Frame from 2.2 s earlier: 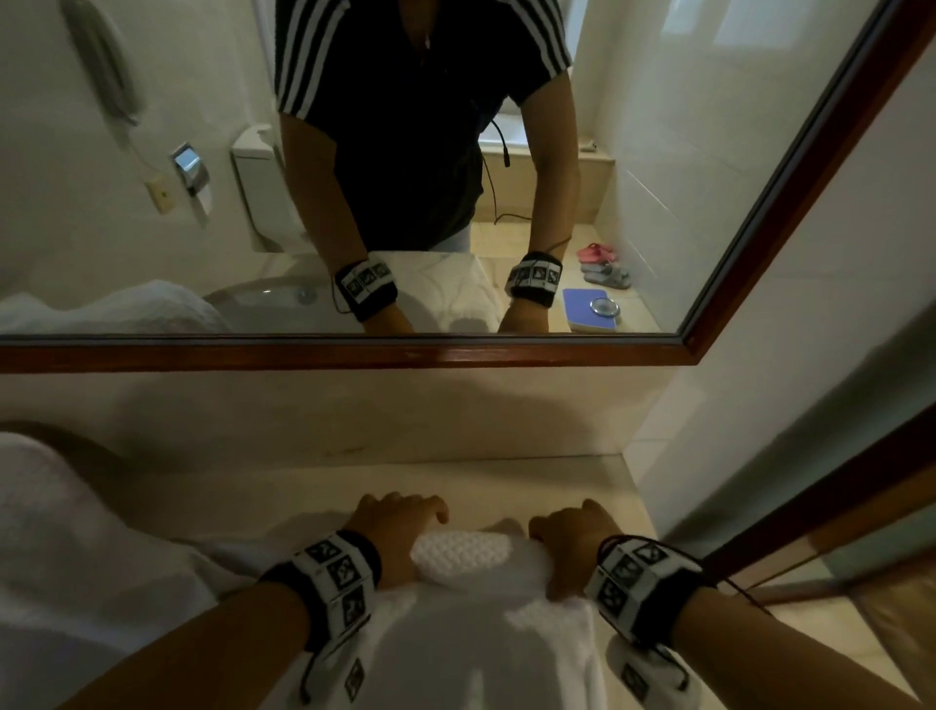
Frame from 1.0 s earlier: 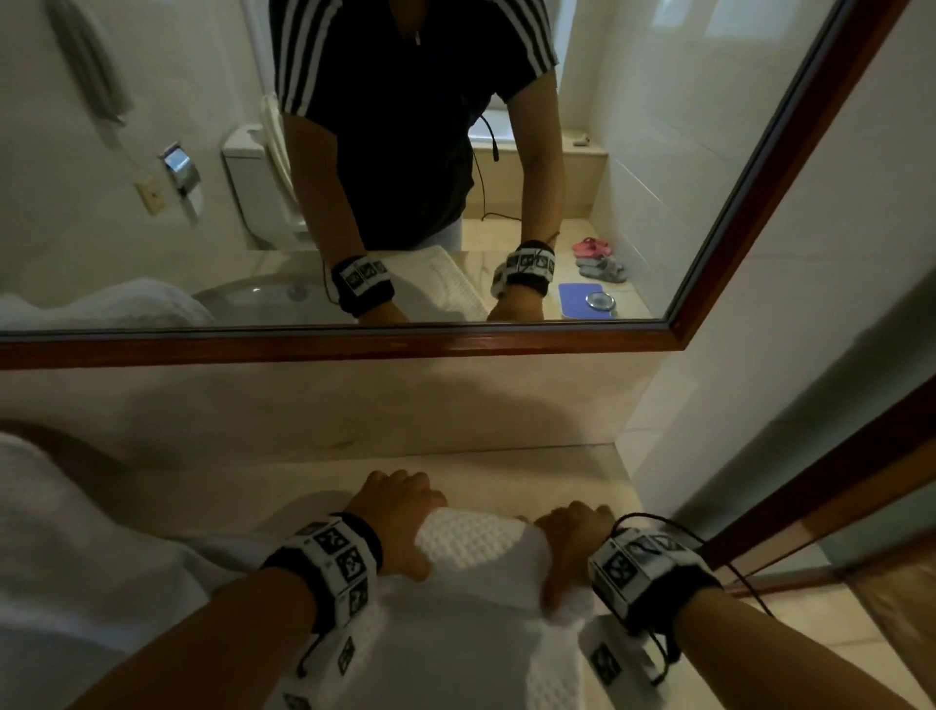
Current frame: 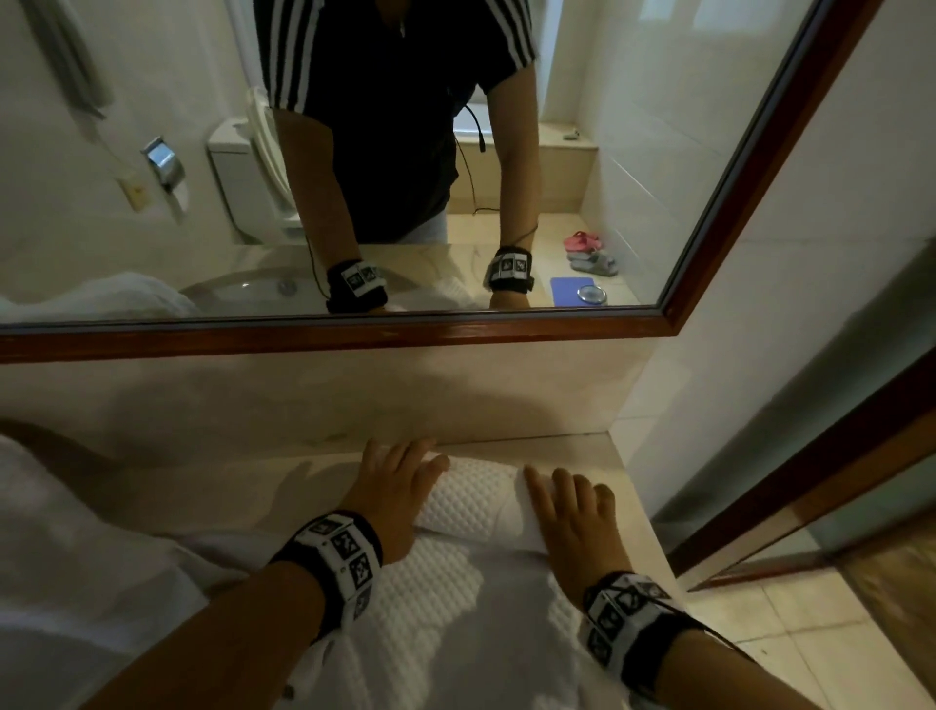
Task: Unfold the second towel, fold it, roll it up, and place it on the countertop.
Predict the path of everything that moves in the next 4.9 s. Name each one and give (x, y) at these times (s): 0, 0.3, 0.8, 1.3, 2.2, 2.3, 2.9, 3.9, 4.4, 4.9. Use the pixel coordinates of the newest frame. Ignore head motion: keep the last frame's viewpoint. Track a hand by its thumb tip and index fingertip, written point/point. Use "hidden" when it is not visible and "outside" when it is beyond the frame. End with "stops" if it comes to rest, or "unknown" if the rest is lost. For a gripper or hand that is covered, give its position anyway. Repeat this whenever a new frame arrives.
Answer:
white textured towel: (471, 549) (468, 585) (488, 556) (484, 541) (468, 565) (472, 570) (450, 639) outside outside outside
left hand: (412, 556)/(436, 470) (429, 530)/(458, 468) (435, 557)/(444, 474) (428, 547)/(431, 456) (407, 588)/(432, 491) (408, 590)/(431, 494) (387, 689)/(403, 553) unknown
right hand: (551, 593)/(539, 485) (523, 593)/(519, 508) (561, 529)/(542, 470) (561, 535)/(558, 471) (532, 593)/(538, 507) (537, 592)/(552, 513) (532, 669)/(533, 542) outside outside outside

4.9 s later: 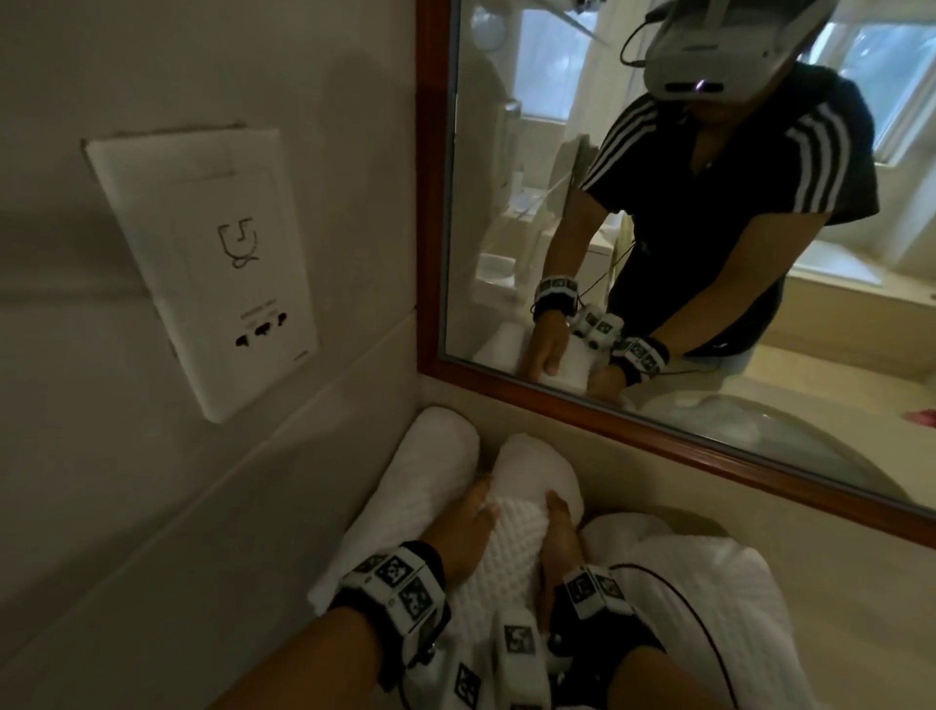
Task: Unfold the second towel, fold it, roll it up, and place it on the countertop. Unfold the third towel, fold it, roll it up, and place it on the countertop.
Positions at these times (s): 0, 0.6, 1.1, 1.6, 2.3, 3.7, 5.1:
white textured towel: (509, 549) (487, 518) (490, 536) (486, 531) (479, 521) (460, 492) (460, 492)
white textured towel: (702, 615) (702, 615) (702, 615) (692, 635) (715, 677) outside hidden
left hand: (501, 492)/(493, 469) (473, 495)/(470, 462) (483, 501)/(474, 467) (496, 649)/(520, 576) (496, 630)/(482, 528) outside unknown

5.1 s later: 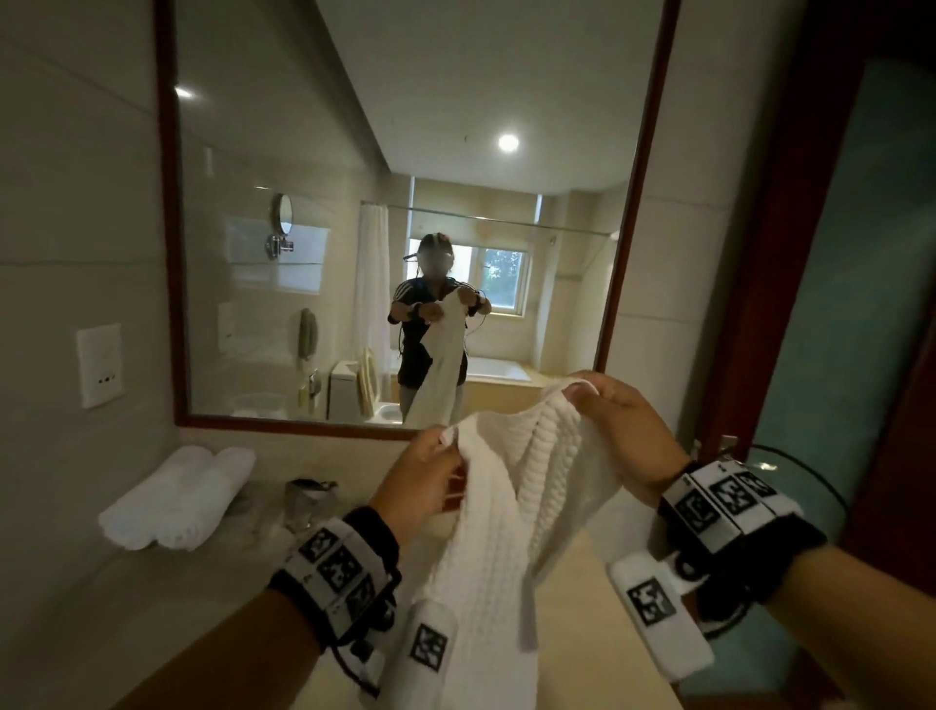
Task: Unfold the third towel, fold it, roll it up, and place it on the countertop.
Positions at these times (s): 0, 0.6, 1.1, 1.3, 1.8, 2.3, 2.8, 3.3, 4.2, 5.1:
white textured towel: (505, 534) (656, 596) (774, 554) (732, 585) (561, 576) (496, 567) (478, 562) (484, 613) (468, 575) (446, 554)
left hand: (471, 439)/(483, 432) (600, 621)/(573, 595) (597, 330)/(578, 344) (519, 426)/(498, 436) (435, 469)/(425, 480) (397, 508)/(382, 517) (411, 508)/(400, 493) (418, 545)/(414, 550) (389, 511)/(390, 512) (431, 492)/(432, 488)
right hand: (567, 384)/(548, 403) (819, 319)/(787, 338) outside/(935, 372) (852, 434)/(862, 457) (687, 482)/(680, 484) (589, 525)/(589, 518) (552, 526)/(545, 516) (538, 546)/(539, 547) (541, 511)/(546, 516) (457, 509)/(435, 503)

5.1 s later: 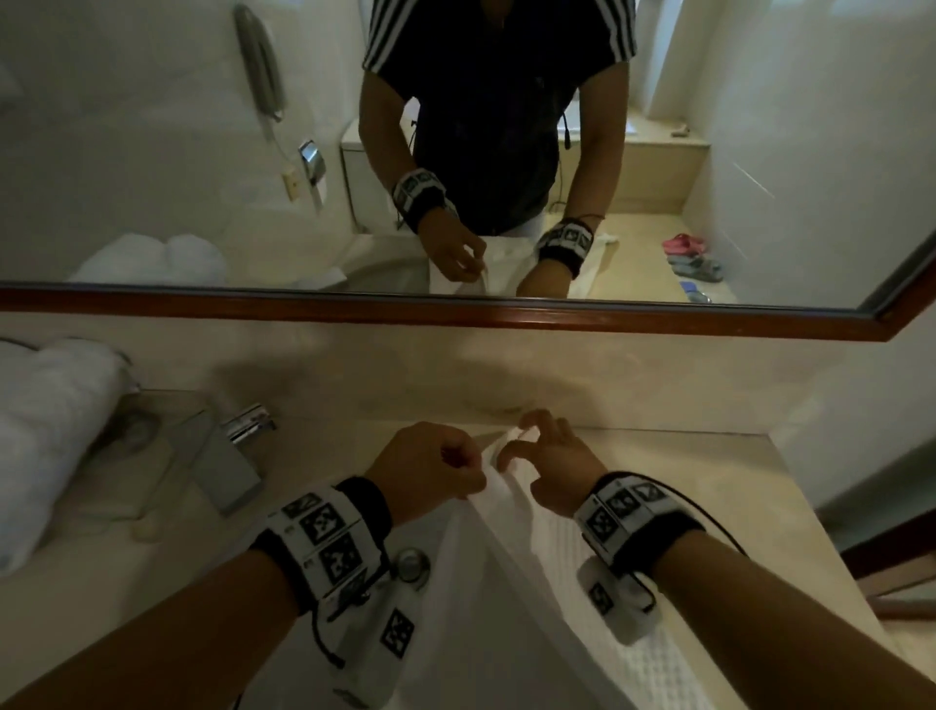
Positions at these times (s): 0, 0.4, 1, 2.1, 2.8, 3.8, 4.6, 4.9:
white textured towel: (519, 615) (486, 603) (417, 576) hidden hidden (637, 614) (621, 540) (620, 533)
left hand: (479, 477)/(480, 479) (453, 475)/(464, 473) (321, 492)/(321, 498) unknown
right hand: (542, 480)/(493, 460) (533, 485)/(483, 469) (531, 485)/(528, 452) unknown

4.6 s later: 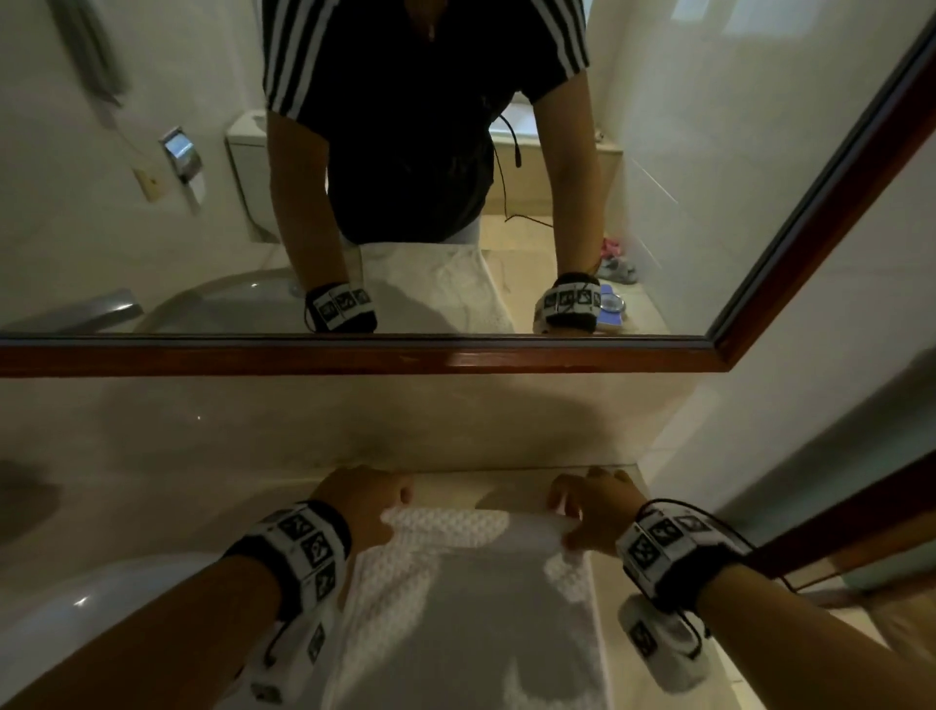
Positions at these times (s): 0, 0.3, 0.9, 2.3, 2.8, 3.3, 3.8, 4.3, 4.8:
white textured towel: (471, 608) (473, 596) (494, 600) (508, 624) (506, 588) (512, 618) (523, 628) (536, 568) (541, 679)
left hand: (395, 523)/(406, 503) (374, 595)/(399, 553) (444, 579)/(448, 544) (455, 591)/(454, 551) (460, 571)/(458, 493) (465, 606)/(466, 527) (466, 618)/(471, 530) (500, 664)/(486, 534) outside/(505, 610)
right hand: (562, 545)/(551, 510) (577, 603)/(556, 569) (569, 596)/(558, 560) (579, 641)/(576, 562) (585, 626)/(587, 533) (577, 633)/(584, 564) (602, 619)/(584, 532) (627, 577)/(601, 491) outside/(562, 587)

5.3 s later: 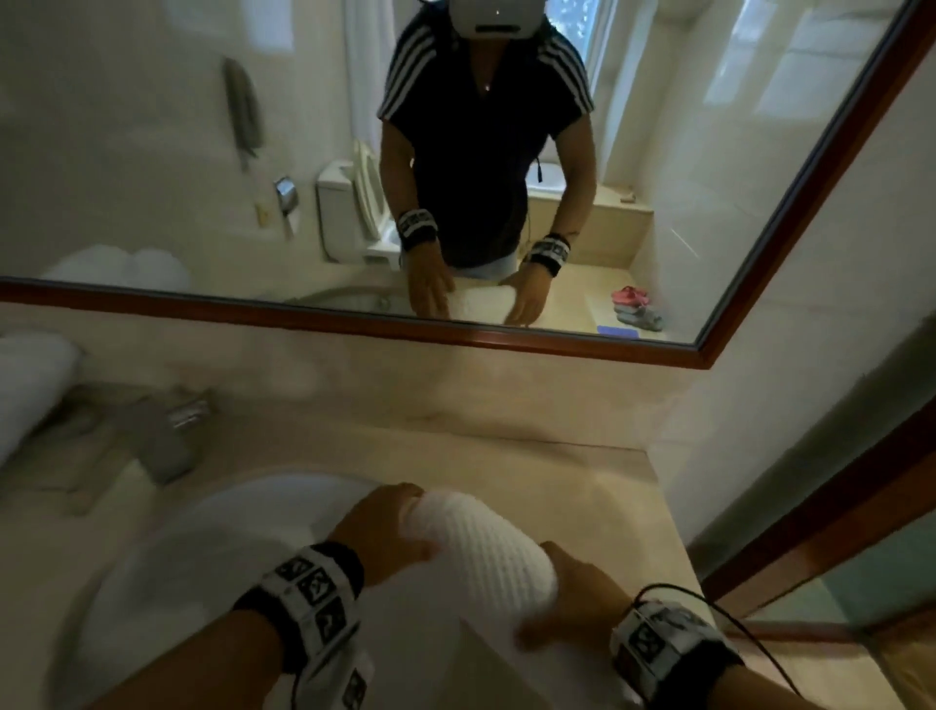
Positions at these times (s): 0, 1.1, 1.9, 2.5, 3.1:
white textured towel: (490, 571) (31, 427) (37, 426) (31, 418) (41, 422)
left hand: (451, 553)/(433, 507) outside (17, 429)/(2, 385) (15, 426)/(6, 388) (33, 469)/(8, 397)
right hand: (515, 641)/(518, 567) (54, 381)/(98, 420) (87, 404)/(76, 425) (46, 399)/(72, 427) (11, 383)/(89, 394)

